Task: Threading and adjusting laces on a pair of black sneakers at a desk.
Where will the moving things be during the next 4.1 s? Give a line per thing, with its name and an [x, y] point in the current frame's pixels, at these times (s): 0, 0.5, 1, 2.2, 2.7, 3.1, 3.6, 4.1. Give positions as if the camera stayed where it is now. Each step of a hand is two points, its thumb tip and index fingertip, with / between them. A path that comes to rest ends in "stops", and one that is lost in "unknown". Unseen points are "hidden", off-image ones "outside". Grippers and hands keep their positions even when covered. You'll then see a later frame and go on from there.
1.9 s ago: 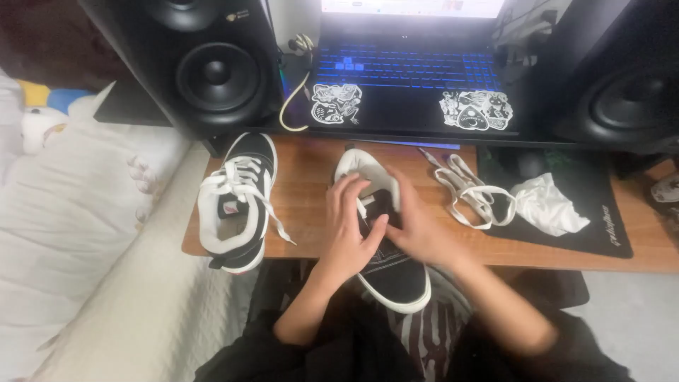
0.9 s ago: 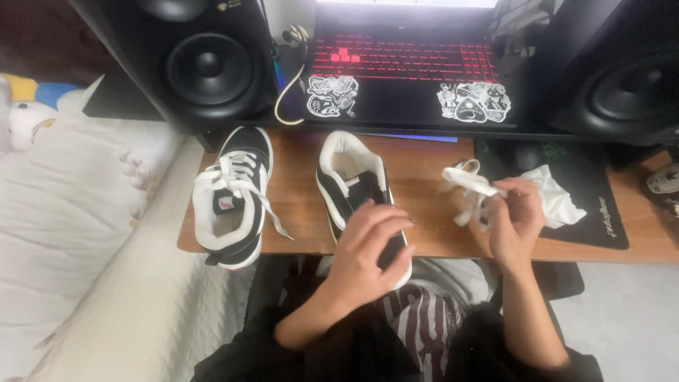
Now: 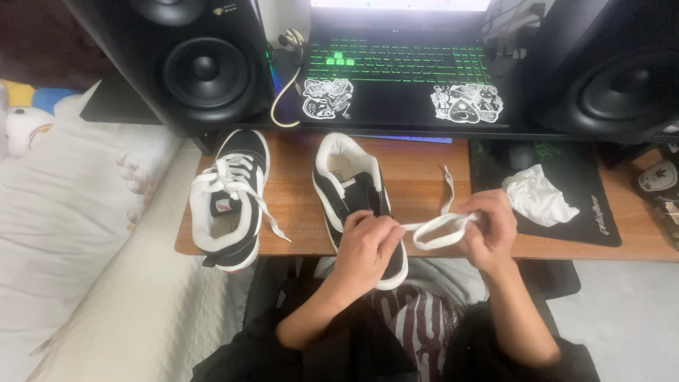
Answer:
white shoelace: [443, 225] [438, 193] [437, 194] [447, 188] [446, 192] stops
crumpled white wipe: [538, 196] [538, 196] [519, 194] [413, 246] [375, 214] [388, 222] [405, 240] [408, 253]
left hand: [404, 230]/[400, 237] [343, 213]/[356, 217] [389, 224]/[391, 210] [413, 257]/[410, 235] [390, 218]/[343, 193] [383, 237]/[385, 217] [415, 261]/[408, 217] [413, 249]/[419, 243]
right hand: [464, 221]/[462, 207] [463, 184]/[466, 175] [502, 194]/[517, 173] [424, 241]/[428, 205] [405, 250]/[404, 221] [405, 246]/[404, 240] [411, 249]/[411, 245] [428, 245]/[426, 244]

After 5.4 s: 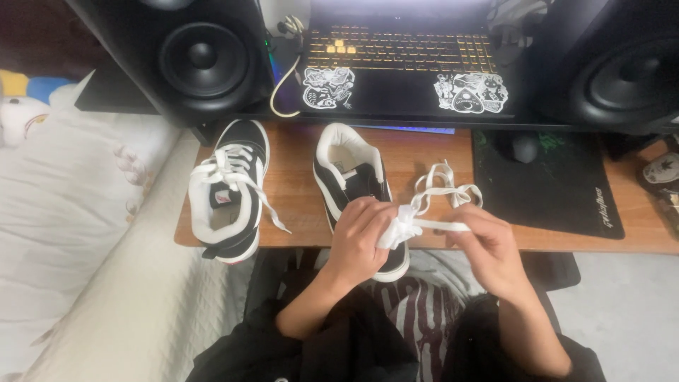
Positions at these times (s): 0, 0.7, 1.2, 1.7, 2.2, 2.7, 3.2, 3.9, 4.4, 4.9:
white shoelace: [441, 196] [437, 205] [437, 207] [449, 200] [461, 204] [466, 208] [488, 201] [466, 196] [498, 202] [484, 197]
right hand: [450, 227]/[446, 250] [451, 251]/[462, 237] [455, 218]/[458, 218] [514, 182]/[517, 169] [545, 181]/[530, 182] [555, 170]/[584, 170] [423, 220]/[433, 227] [486, 171]/[486, 167] [419, 212]/[415, 210] [512, 167]/[514, 173]

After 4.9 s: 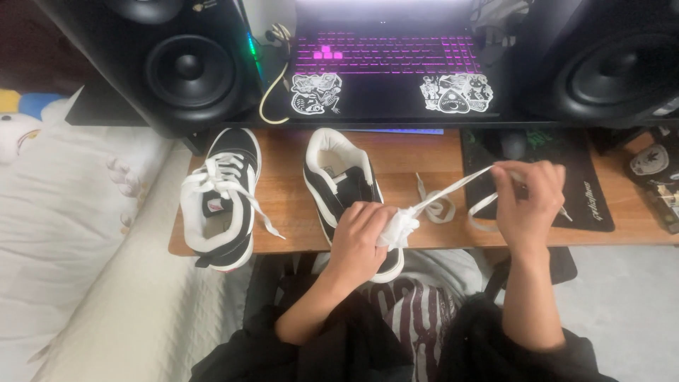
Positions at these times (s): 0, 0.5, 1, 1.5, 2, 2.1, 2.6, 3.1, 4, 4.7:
white shoelace: [472, 194] [478, 211] [469, 205] [478, 209] [467, 206] [467, 207] [483, 209] [466, 209] [457, 208] [454, 205]
crumpled white wipe: [398, 228] [390, 225] [391, 224] [389, 222] [391, 224] [391, 224] [390, 224] [391, 224] [390, 223] [385, 218]
left hand: [391, 226]/[394, 213] [389, 219]/[393, 210] [386, 219]/[390, 211] [385, 216]/[387, 208] [379, 217]/[386, 212] [379, 218]/[387, 209] [384, 217]/[388, 211] [384, 217]/[388, 211] [381, 218]/[383, 215] [372, 213]/[378, 209]
right hand: [499, 164]/[501, 170] [409, 208]/[410, 212] [504, 171]/[500, 180] [406, 209]/[407, 209] [502, 163]/[497, 172] [503, 162]/[498, 168] [412, 211]/[415, 208] [507, 119]/[509, 126] [462, 152]/[467, 157] [454, 258]/[433, 213]

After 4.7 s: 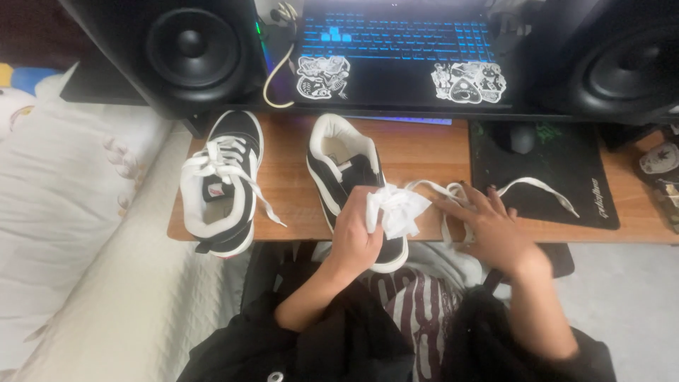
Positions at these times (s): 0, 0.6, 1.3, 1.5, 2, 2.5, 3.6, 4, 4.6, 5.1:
white shoelace: [464, 198] [443, 157] [433, 170] [433, 170] [433, 170] [450, 179] [441, 177] [445, 180] [440, 188] [451, 181]
crumpled white wipe: [396, 210] [396, 213] [398, 214] [428, 221] [548, 173] [568, 174] stops
left hand: [380, 203]/[386, 200] [374, 206]/[386, 202] [393, 222]/[383, 191] [421, 245]/[410, 204] [377, 196]/[372, 184] [387, 206]/[375, 207] [375, 206]/[377, 204] [376, 208]/[376, 202] [376, 200]/[375, 203] [373, 198]/[369, 207]
right hand: [459, 252]/[439, 205] [447, 157]/[450, 155] [431, 249]/[440, 149] [421, 234]/[415, 197] [547, 199]/[566, 162] [381, 179]/[379, 168] [393, 213]/[401, 207] [385, 207]/[389, 206] [475, 170]/[477, 167] [484, 154]/[485, 152]

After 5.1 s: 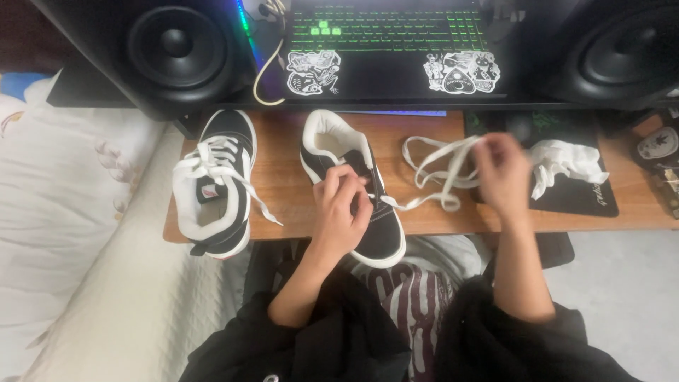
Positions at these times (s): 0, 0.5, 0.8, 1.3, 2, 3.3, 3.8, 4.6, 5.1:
black sneaker with white trim: [353, 187] [354, 186] [355, 189] [359, 187] [367, 184] [365, 184] [368, 184] stops
white shoelace: [441, 173] [461, 171] [479, 170] [461, 182] [466, 175] [467, 177] [481, 175] stops
left hand: [367, 192]/[364, 201] [368, 195]/[365, 199] [335, 196]/[348, 176] [363, 200]/[358, 170] [365, 211]/[374, 191] [385, 214]/[372, 197] [384, 216]/[364, 200] [386, 207]/[367, 200] [385, 193]/[374, 197]
right hand: [479, 144]/[480, 141] [442, 166]/[437, 160] [422, 165]/[427, 164] [397, 194]/[396, 189] [398, 207]/[408, 183] [396, 207]/[403, 198] [396, 211]/[381, 200] [385, 192]/[387, 190] [396, 191]/[396, 182]

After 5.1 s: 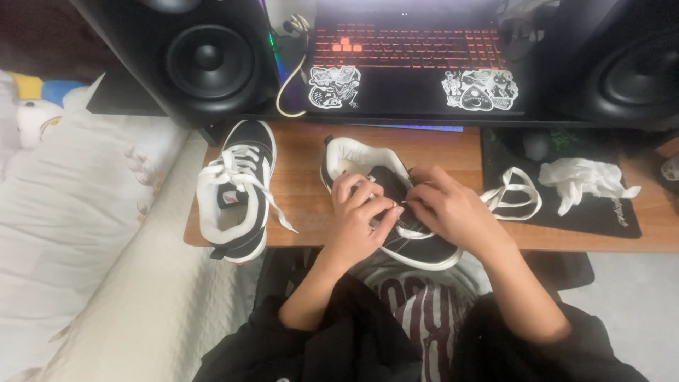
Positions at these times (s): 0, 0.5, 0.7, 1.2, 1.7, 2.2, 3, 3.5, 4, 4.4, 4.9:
black sneaker with white trim: [389, 202] [389, 202] [388, 202] [391, 202] [390, 201] [387, 202] [388, 201] [388, 201] [381, 209] [378, 211] [380, 204]
white shoelace: [502, 197] [499, 201] [497, 199] [499, 200] [499, 200] [493, 203] [488, 206] [484, 206] [479, 209] [464, 213] [465, 215]
left hand: [401, 208]/[390, 211] [403, 205]/[398, 209] [399, 198]/[398, 202] [402, 196]/[399, 197] [398, 196]/[393, 199] [380, 164]/[379, 174] [398, 191]/[393, 189] [393, 189]/[393, 186] [360, 169]/[358, 177] [312, 154]/[315, 162] [379, 215]/[377, 219]
right hand: [412, 206]/[412, 198] [398, 197]/[398, 194] [404, 196]/[403, 194] [405, 198]/[402, 195] [382, 226]/[426, 160] [379, 240]/[409, 176] [392, 203]/[391, 204] [374, 213]/[397, 179] [366, 246]/[396, 180] [367, 248]/[394, 179] [377, 230]/[374, 218]

